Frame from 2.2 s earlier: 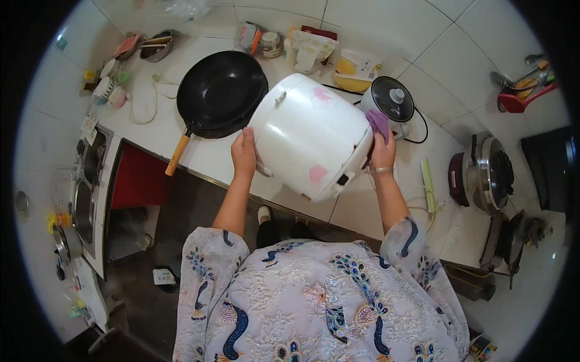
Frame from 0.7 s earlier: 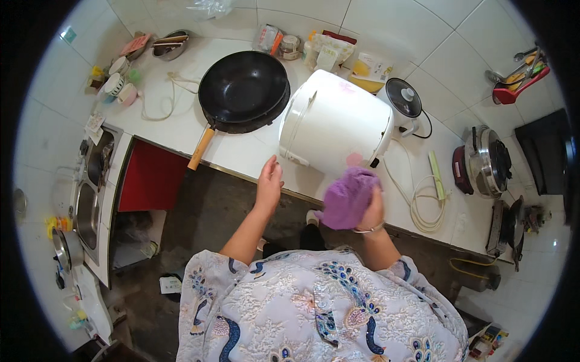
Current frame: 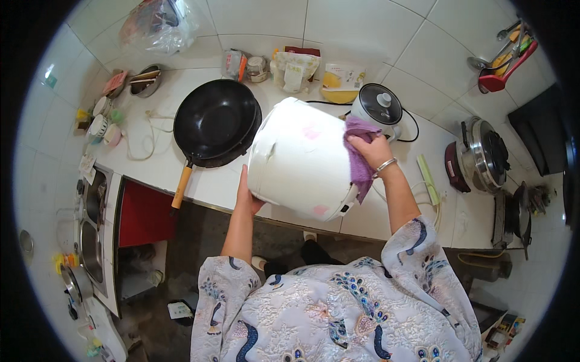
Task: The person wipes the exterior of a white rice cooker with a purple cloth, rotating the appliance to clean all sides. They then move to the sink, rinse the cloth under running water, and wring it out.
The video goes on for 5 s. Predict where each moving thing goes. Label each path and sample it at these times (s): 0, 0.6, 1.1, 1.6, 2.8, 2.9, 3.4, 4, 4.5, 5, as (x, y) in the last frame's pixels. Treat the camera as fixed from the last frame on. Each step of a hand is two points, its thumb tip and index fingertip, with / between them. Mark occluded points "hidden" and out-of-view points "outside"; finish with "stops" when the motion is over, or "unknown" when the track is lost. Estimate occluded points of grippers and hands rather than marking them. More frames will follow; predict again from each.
white rice cooker: (303, 158) (306, 145) (311, 148) (281, 221) hidden hidden hidden hidden hidden hidden
purple cloth: (360, 156) (345, 185) (377, 166) (203, 207) (88, 233) (93, 235) (92, 234) (92, 223) (90, 220) (96, 221)
left hand: (242, 165)/(265, 165) (274, 133)/(248, 119) (282, 164)/(254, 133) (205, 240)/(201, 219) (85, 254)/(91, 248) (87, 252)/(93, 236) (90, 235)/(90, 232) (89, 225)/(89, 222) (85, 222)/(86, 218) (95, 233)/(97, 221)
right hand: (348, 138)/(352, 128) (355, 164)/(346, 156) (395, 150)/(383, 140) (204, 169)/(168, 158) (76, 225)/(83, 232) (80, 244)/(91, 245) (88, 207)/(88, 203) (91, 205)/(91, 203) (95, 207)/(92, 209) (88, 213)/(87, 212)

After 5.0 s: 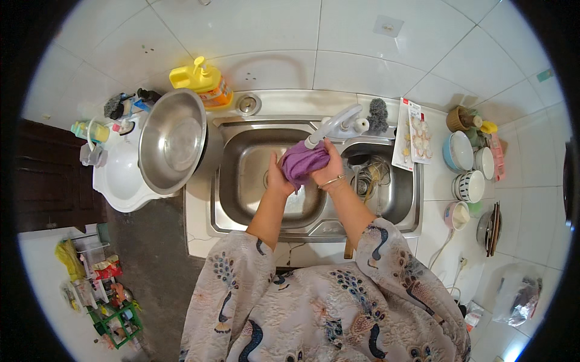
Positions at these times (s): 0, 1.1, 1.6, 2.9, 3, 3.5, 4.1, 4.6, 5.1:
purple cloth: (304, 162) (313, 159) (308, 156) (234, 100) (229, 92) (210, 91) (228, 102) (252, 184) (275, 181)
left hand: (273, 151)/(295, 147) (305, 156)/(309, 143) (294, 148)/(301, 140) (222, 95)/(219, 88) (217, 89)/(213, 81) (194, 91)/(194, 80) (200, 107)/(210, 87) (224, 163)/(234, 156) (267, 181)/(276, 172)
right hand: (315, 147)/(313, 137) (330, 131)/(327, 116) (323, 130)/(327, 122) (212, 60)/(216, 56) (208, 68)/(212, 60) (210, 66)/(205, 65) (227, 63)/(236, 64) (269, 176)/(256, 190) (279, 166)/(287, 171)

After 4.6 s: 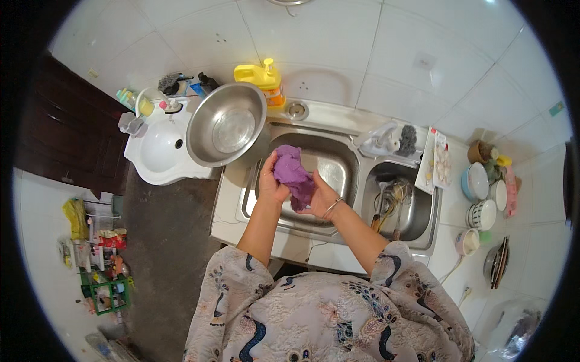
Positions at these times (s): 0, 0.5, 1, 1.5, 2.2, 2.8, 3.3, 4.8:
purple cloth: (294, 176) (312, 180) (319, 185) (314, 181) (316, 186) (308, 191) (312, 185) (322, 201)
left hand: (273, 152)/(283, 148) (305, 179)/(313, 174) (304, 173)/(312, 170) (306, 165)/(314, 173) (304, 177)/(311, 174) (309, 181)/(318, 180) (288, 171)/(297, 170) (320, 174)/(331, 183)
right hand: (310, 171)/(296, 182) (318, 167)/(324, 174) (333, 169)/(332, 169) (309, 180)/(314, 179) (326, 164)/(325, 167) (305, 178)/(309, 182) (321, 181)/(319, 171) (322, 158)/(327, 170)

